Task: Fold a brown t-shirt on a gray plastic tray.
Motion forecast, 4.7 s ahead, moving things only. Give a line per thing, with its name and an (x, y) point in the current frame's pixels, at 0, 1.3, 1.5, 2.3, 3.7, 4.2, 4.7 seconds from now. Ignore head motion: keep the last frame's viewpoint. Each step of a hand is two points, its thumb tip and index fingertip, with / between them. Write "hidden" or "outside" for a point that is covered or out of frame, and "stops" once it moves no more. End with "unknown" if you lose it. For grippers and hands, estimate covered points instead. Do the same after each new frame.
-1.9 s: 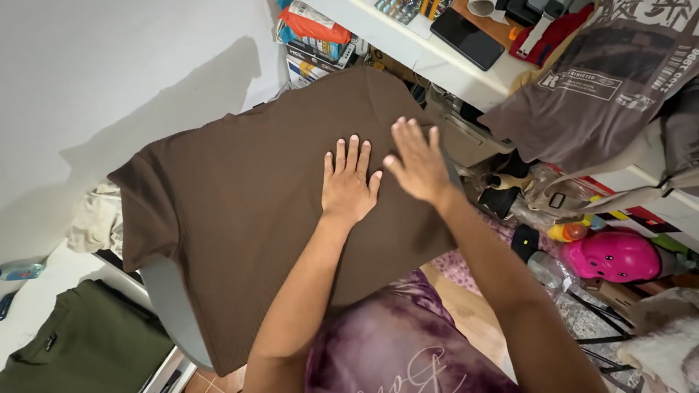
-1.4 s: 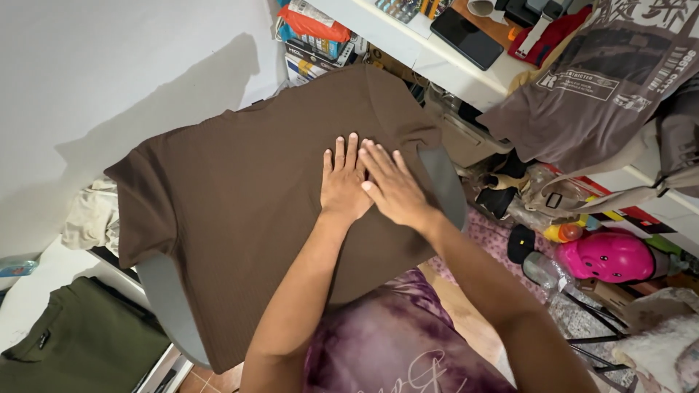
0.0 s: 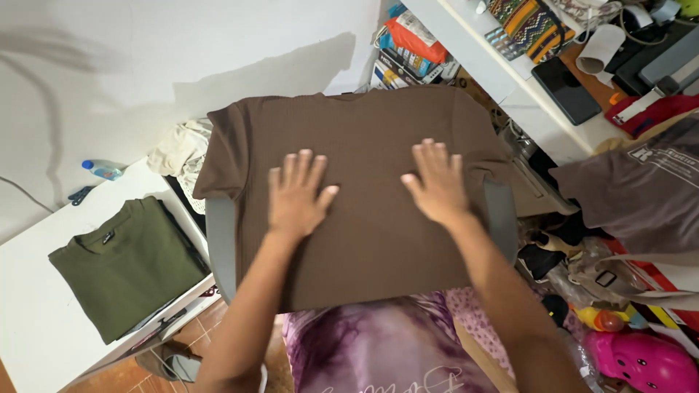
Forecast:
brown t-shirt: (363, 194) (354, 193) (355, 190) (354, 194) (352, 194) (349, 185) (348, 179)
left hand: (333, 188)/(319, 155) (316, 218)/(297, 180) (292, 202)/(266, 166) (353, 199)/(342, 166) (311, 222)/(296, 186) (292, 191)/(269, 159) (340, 228)/(328, 192)
right hand: (406, 176)/(420, 144) (408, 200)/(422, 164) (431, 179)/(447, 146) (355, 195)/(356, 164) (418, 197)/(427, 166) (412, 167)/(424, 138) (378, 215)/(379, 181)

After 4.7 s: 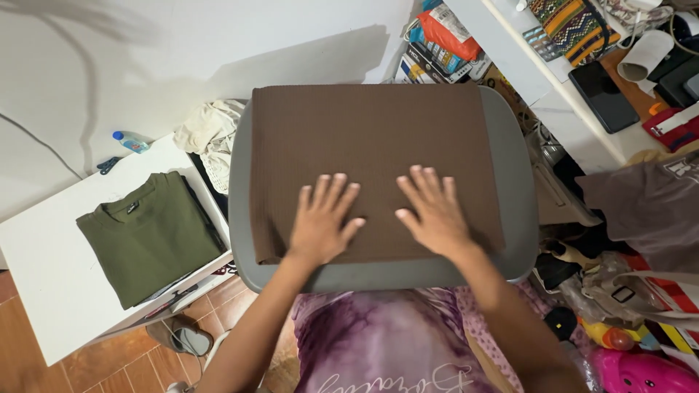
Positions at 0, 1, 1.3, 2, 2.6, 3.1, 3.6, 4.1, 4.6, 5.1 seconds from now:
left hand: (361, 220)/(352, 183) (268, 162)/(255, 159) (253, 154)/(248, 154) (254, 227)/(251, 222) (266, 174)/(265, 177) (248, 230)/(249, 231) (259, 187)/(258, 194) (226, 165)/(230, 158) (251, 207)/(259, 210) (252, 188)/(260, 189)
right hand: (399, 211)/(404, 176) (478, 161)/(489, 146) (491, 156)/(495, 148) (513, 209)/(504, 199) (486, 171)/(490, 166) (523, 220)/(523, 218) (489, 184)/(485, 184) (544, 154)/(543, 148) (504, 197)/(497, 201) (504, 181)/(496, 178)

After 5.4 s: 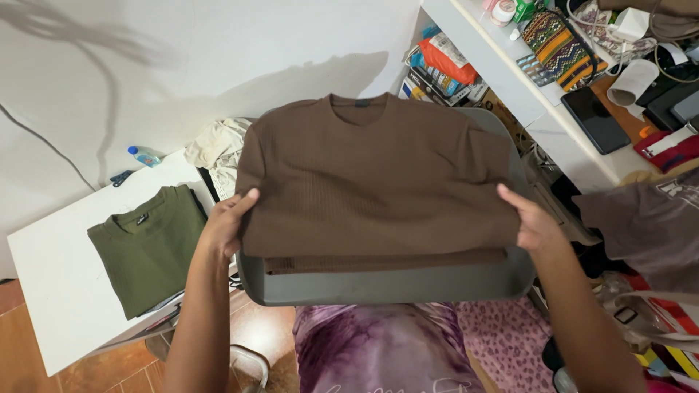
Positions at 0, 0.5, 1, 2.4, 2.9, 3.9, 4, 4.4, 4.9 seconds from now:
brown t-shirt: (377, 183) (378, 184) (380, 151) (375, 121) (373, 67) (376, 152) (375, 155) (376, 163) (374, 183)
left hand: (249, 191)/(261, 192) (261, 132)/(244, 136) (241, 134)/(241, 138) (271, 106)/(277, 103) (254, 40)/(259, 47) (263, 188)/(259, 200) (263, 194)/(259, 203) (265, 208)/(249, 217) (258, 237)/(227, 227)
right hand: (505, 194)/(482, 185) (471, 132)/(473, 131) (517, 117)/(516, 114) (470, 111)/(484, 115) (502, 52)/(510, 51) (491, 196)/(512, 212) (494, 204)/(512, 216) (492, 211)/(509, 218) (500, 234)/(521, 232)

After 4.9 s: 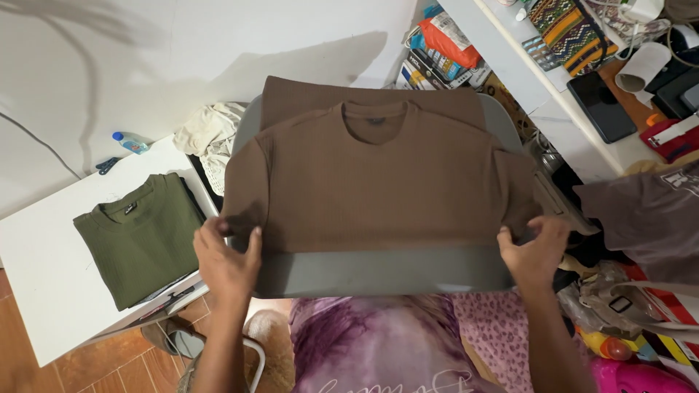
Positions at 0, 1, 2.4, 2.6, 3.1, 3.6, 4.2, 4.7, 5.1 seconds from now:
left hand: (255, 231)/(222, 221) (316, 210)/(294, 174) (309, 180)/(292, 154) (309, 180)/(293, 153) (311, 180)/(296, 153) (416, 195)/(417, 164) (429, 163)/(429, 133) (431, 161)/(429, 131) (433, 168)/(429, 138)
right hand: (506, 230)/(528, 228) (449, 203)/(467, 171) (316, 156)/(318, 123) (299, 180)/(296, 148) (355, 210)/(356, 173) (421, 189)/(427, 161) (449, 155)/(472, 131) (461, 157)/(484, 133) (443, 212)/(455, 182)

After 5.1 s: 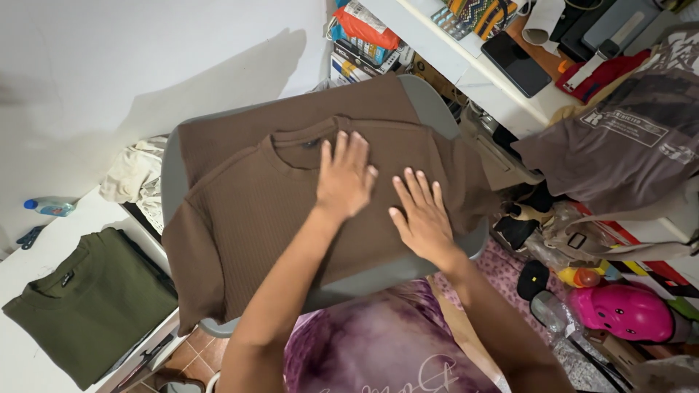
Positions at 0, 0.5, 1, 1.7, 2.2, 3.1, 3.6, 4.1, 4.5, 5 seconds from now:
left hand: (372, 169)/(362, 139) (365, 208)/(352, 170) (367, 157)/(360, 128) (366, 160)/(358, 128) (364, 157)/(356, 126) (334, 205)/(321, 164) (312, 189)/(286, 158) (301, 184)/(282, 155) (300, 160)/(287, 132) (292, 164)/(262, 135)
right hand: (391, 211)/(396, 178) (376, 217)/(383, 181) (374, 220)/(380, 185) (382, 160)/(401, 128) (409, 179)/(424, 148) (393, 213)/(401, 181) (312, 171)/(317, 131) (311, 183)/(302, 147) (310, 178)/(308, 155) (311, 180)/(308, 158)

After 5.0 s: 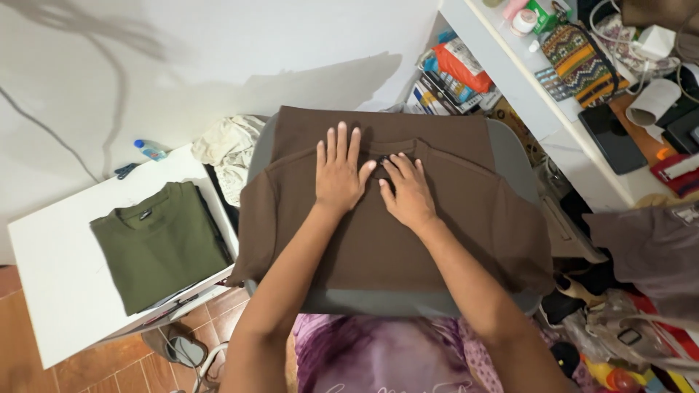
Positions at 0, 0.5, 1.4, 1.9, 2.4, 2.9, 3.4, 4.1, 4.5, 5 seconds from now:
left hand: (372, 162)/(354, 129) (322, 183)/(303, 153) (334, 211)/(313, 182) (297, 221)/(276, 188) (306, 234)/(285, 200) (322, 212)/(306, 179) (330, 184)/(316, 155) (344, 189)/(330, 161) (376, 235)/(358, 194) (391, 236)/(382, 195)
right hand: (383, 183)/(386, 162) (336, 184)/(334, 152) (340, 199)/(336, 173) (339, 210)/(334, 179) (336, 229)/(332, 195) (337, 232)/(333, 198) (333, 225)/(331, 191) (362, 192)/(359, 160) (364, 234)/(372, 197) (422, 230)/(437, 198)

